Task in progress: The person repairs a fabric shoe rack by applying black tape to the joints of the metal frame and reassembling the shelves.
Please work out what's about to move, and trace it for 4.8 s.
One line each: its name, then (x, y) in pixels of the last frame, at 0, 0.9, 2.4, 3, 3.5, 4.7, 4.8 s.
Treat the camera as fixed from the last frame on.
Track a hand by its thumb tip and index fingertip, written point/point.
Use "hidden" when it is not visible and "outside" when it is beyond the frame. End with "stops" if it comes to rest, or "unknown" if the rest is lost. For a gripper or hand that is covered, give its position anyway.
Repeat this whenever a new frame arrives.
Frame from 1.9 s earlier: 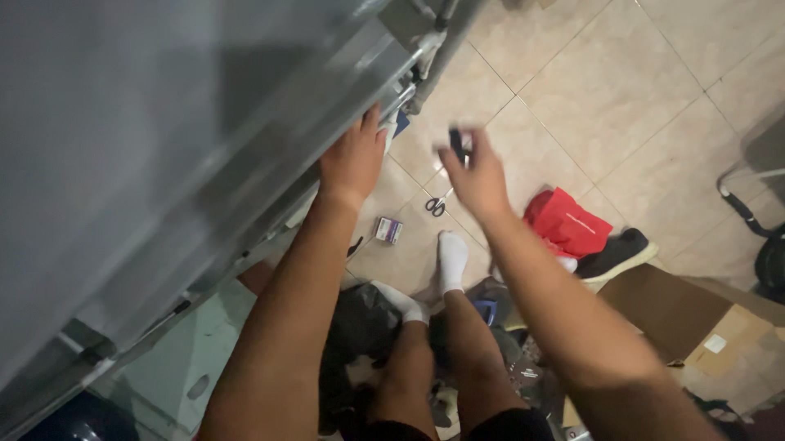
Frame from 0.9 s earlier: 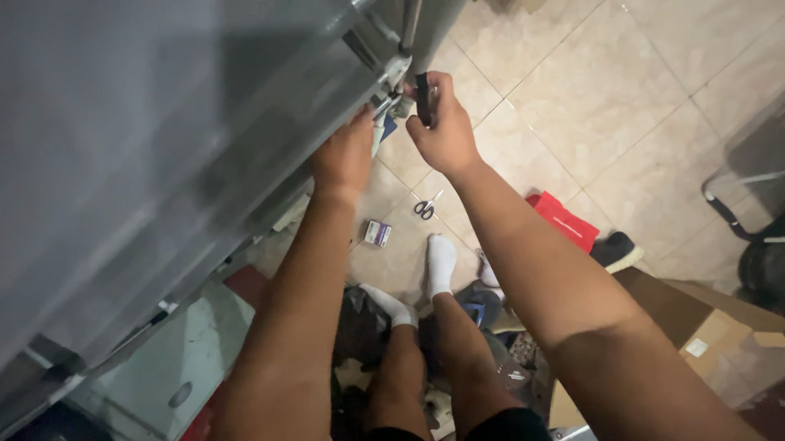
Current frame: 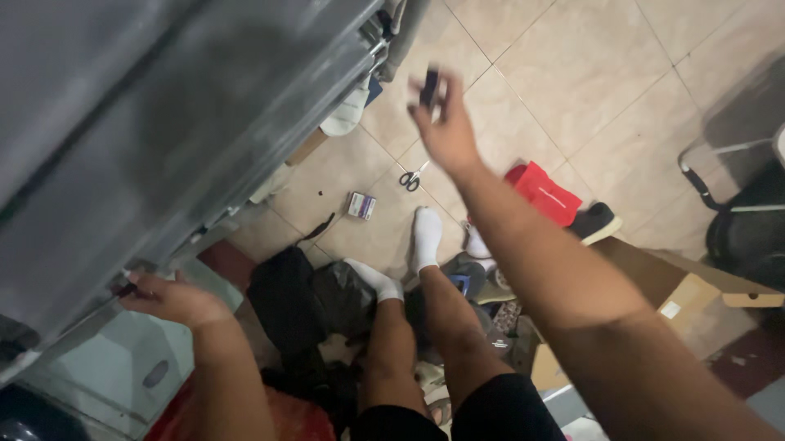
black tape roll: (429, 89) (433, 189) (365, 284) (268, 222) (286, 215) (247, 300) (248, 298)
left hand: (136, 280)/(122, 284) (162, 290)/(163, 286) (249, 261)/(234, 264) (245, 241)/(246, 236) (252, 246)/(251, 241) (249, 305)/(242, 293) (247, 303)/(243, 292)
right hand: (412, 106)/(432, 70) (418, 194)/(432, 173) (356, 298)/(358, 274) (277, 232)/(258, 216) (289, 226)/(278, 204) (251, 305)/(246, 300) (249, 305)/(243, 301)

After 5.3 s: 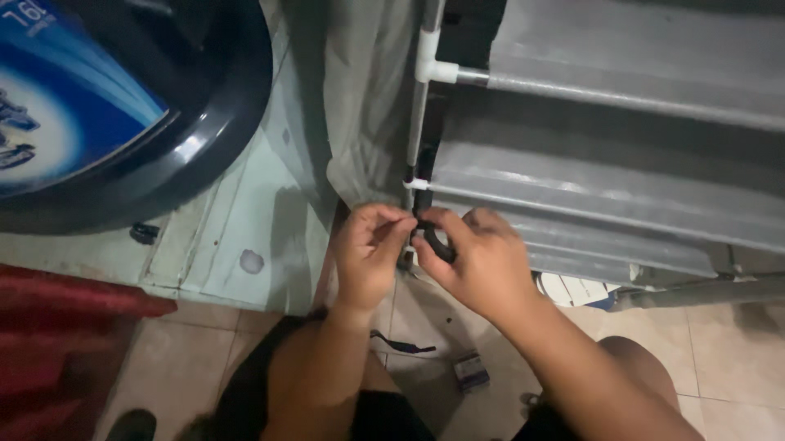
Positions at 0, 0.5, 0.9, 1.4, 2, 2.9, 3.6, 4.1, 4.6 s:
black tape roll: (439, 240) (440, 220) (435, 178) (422, 179) (420, 166) (431, 170) (444, 161) (408, 161) (374, 186)
left hand: (406, 225)/(394, 215) (393, 197)/(374, 191) (390, 191)/(370, 188) (387, 191)/(374, 197) (384, 190)/(371, 193) (394, 184)/(405, 179) (398, 181)/(415, 179) (393, 152)/(413, 135) (360, 181)/(377, 163)
right hand: (418, 243)/(427, 212) (410, 228)/(433, 193) (416, 208)/(409, 175) (412, 209)/(417, 193) (416, 201)/(413, 175) (422, 190)/(425, 163) (433, 177)/(453, 147) (420, 175)/(425, 153) (413, 196)/(417, 176)

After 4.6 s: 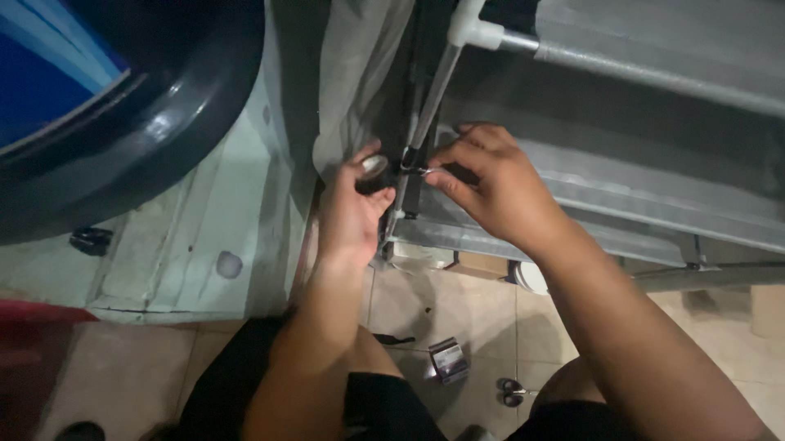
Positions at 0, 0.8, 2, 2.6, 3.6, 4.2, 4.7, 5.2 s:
black tape roll: (373, 172) (414, 205) (417, 169) (404, 154) (378, 152) (407, 181) (435, 185) (457, 141)
left hand: (359, 165)/(376, 145) (403, 229)/(400, 183) (393, 179)/(398, 155) (397, 158)/(411, 135) (380, 175)/(348, 120) (421, 215)/(382, 152) (407, 187)/(405, 167) (414, 189)/(410, 177)
right hand: (430, 184)/(435, 162) (446, 197)/(452, 182) (436, 195)/(440, 185) (431, 178)/(429, 180) (456, 175)/(441, 153) (418, 215)/(416, 172) (455, 195)/(450, 171) (473, 141)/(477, 111)

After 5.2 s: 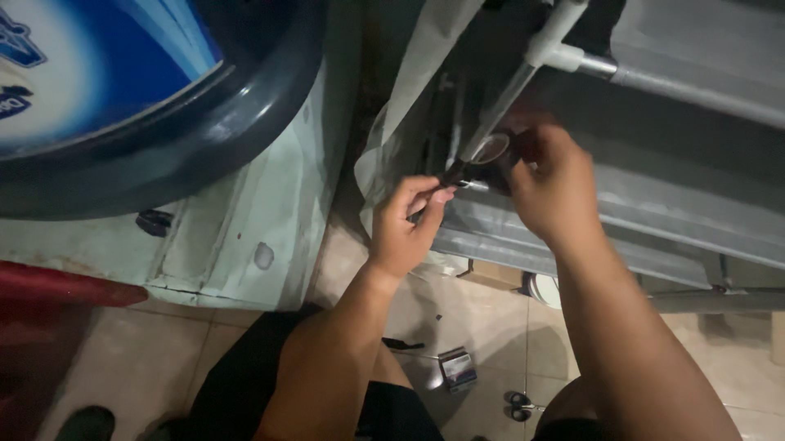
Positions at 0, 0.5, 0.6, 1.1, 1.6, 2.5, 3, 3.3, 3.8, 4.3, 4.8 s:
black tape roll: (489, 152) (487, 154) (487, 149) (464, 159) (411, 160) (445, 204) (469, 187) (495, 165) (481, 157) (469, 164) (443, 174)
left hand: (442, 197)/(438, 185) (437, 184)/(440, 177) (431, 176)/(433, 160) (429, 168)/(445, 140) (388, 150)/(402, 139) (419, 210)/(434, 171) (438, 193)/(432, 158) (441, 191)/(445, 165) (430, 181)/(435, 159) (430, 178)/(436, 157) (436, 164)/(450, 156)
right hand: (505, 153)/(512, 124) (491, 154)/(489, 124) (479, 160)/(481, 129) (483, 169)/(473, 140) (467, 164)/(469, 149) (462, 227)/(482, 190) (494, 201)/(484, 176) (498, 158)/(492, 128) (481, 159)/(492, 125) (474, 168)/(473, 153) (461, 166)/(467, 153)

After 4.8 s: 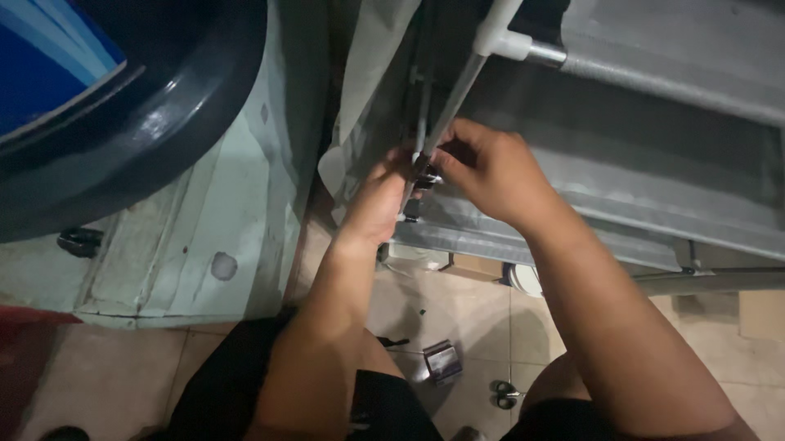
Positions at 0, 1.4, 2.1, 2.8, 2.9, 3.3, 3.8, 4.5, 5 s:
black tape roll: (420, 165) (414, 183) (427, 194) (423, 199) (419, 201) (375, 144) (463, 110) (462, 124) (447, 132)
left hand: (414, 155)/(429, 146) (404, 178)/(421, 164) (418, 192)/(385, 134) (433, 220)/(425, 177) (431, 222)/(419, 179) (356, 143)/(344, 122) (433, 84)/(425, 69) (409, 136)/(422, 135) (395, 148)/(418, 130)
right hand: (435, 157)/(441, 143) (414, 234)/(448, 193) (406, 221)/(418, 198) (460, 186)/(457, 153) (469, 184)/(456, 153) (476, 187)/(459, 146) (488, 158)/(501, 87) (470, 120)/(470, 100) (462, 139)/(468, 95)

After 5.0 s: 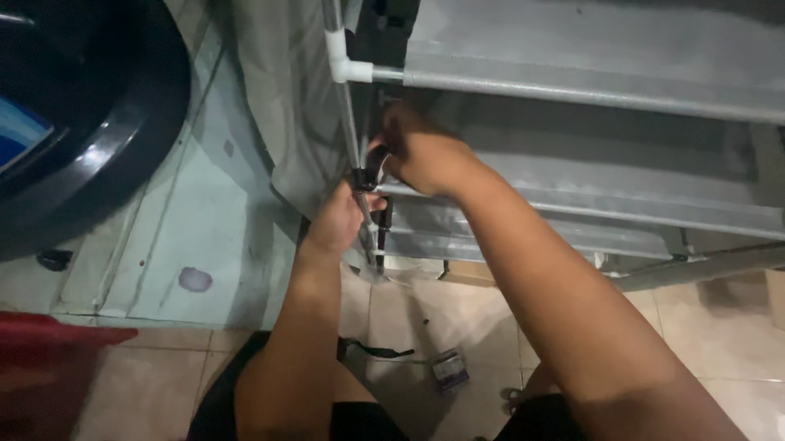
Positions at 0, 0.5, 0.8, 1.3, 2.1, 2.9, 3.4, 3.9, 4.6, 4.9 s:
black tape roll: (379, 160) (392, 156) (394, 160) (362, 199) (374, 231) (345, 217) (324, 188) (342, 158) (360, 141) (386, 148)
left hand: (348, 178)/(369, 160) (362, 178)/(374, 162) (383, 214)/(365, 184) (373, 206)/(364, 193) (351, 210)/(355, 189) (336, 208)/(345, 189) (306, 181)/(309, 159) (326, 174)/(323, 140) (359, 191)/(361, 169) (375, 195)/(362, 169)
right hand: (390, 165)/(393, 129) (376, 169)/(376, 159) (378, 177)/(381, 163) (392, 228)/(401, 206) (372, 258)/(380, 241) (385, 239)/(381, 211) (402, 212)/(381, 187) (358, 159)/(360, 150) (366, 137)/(384, 132) (391, 142)/(396, 113)

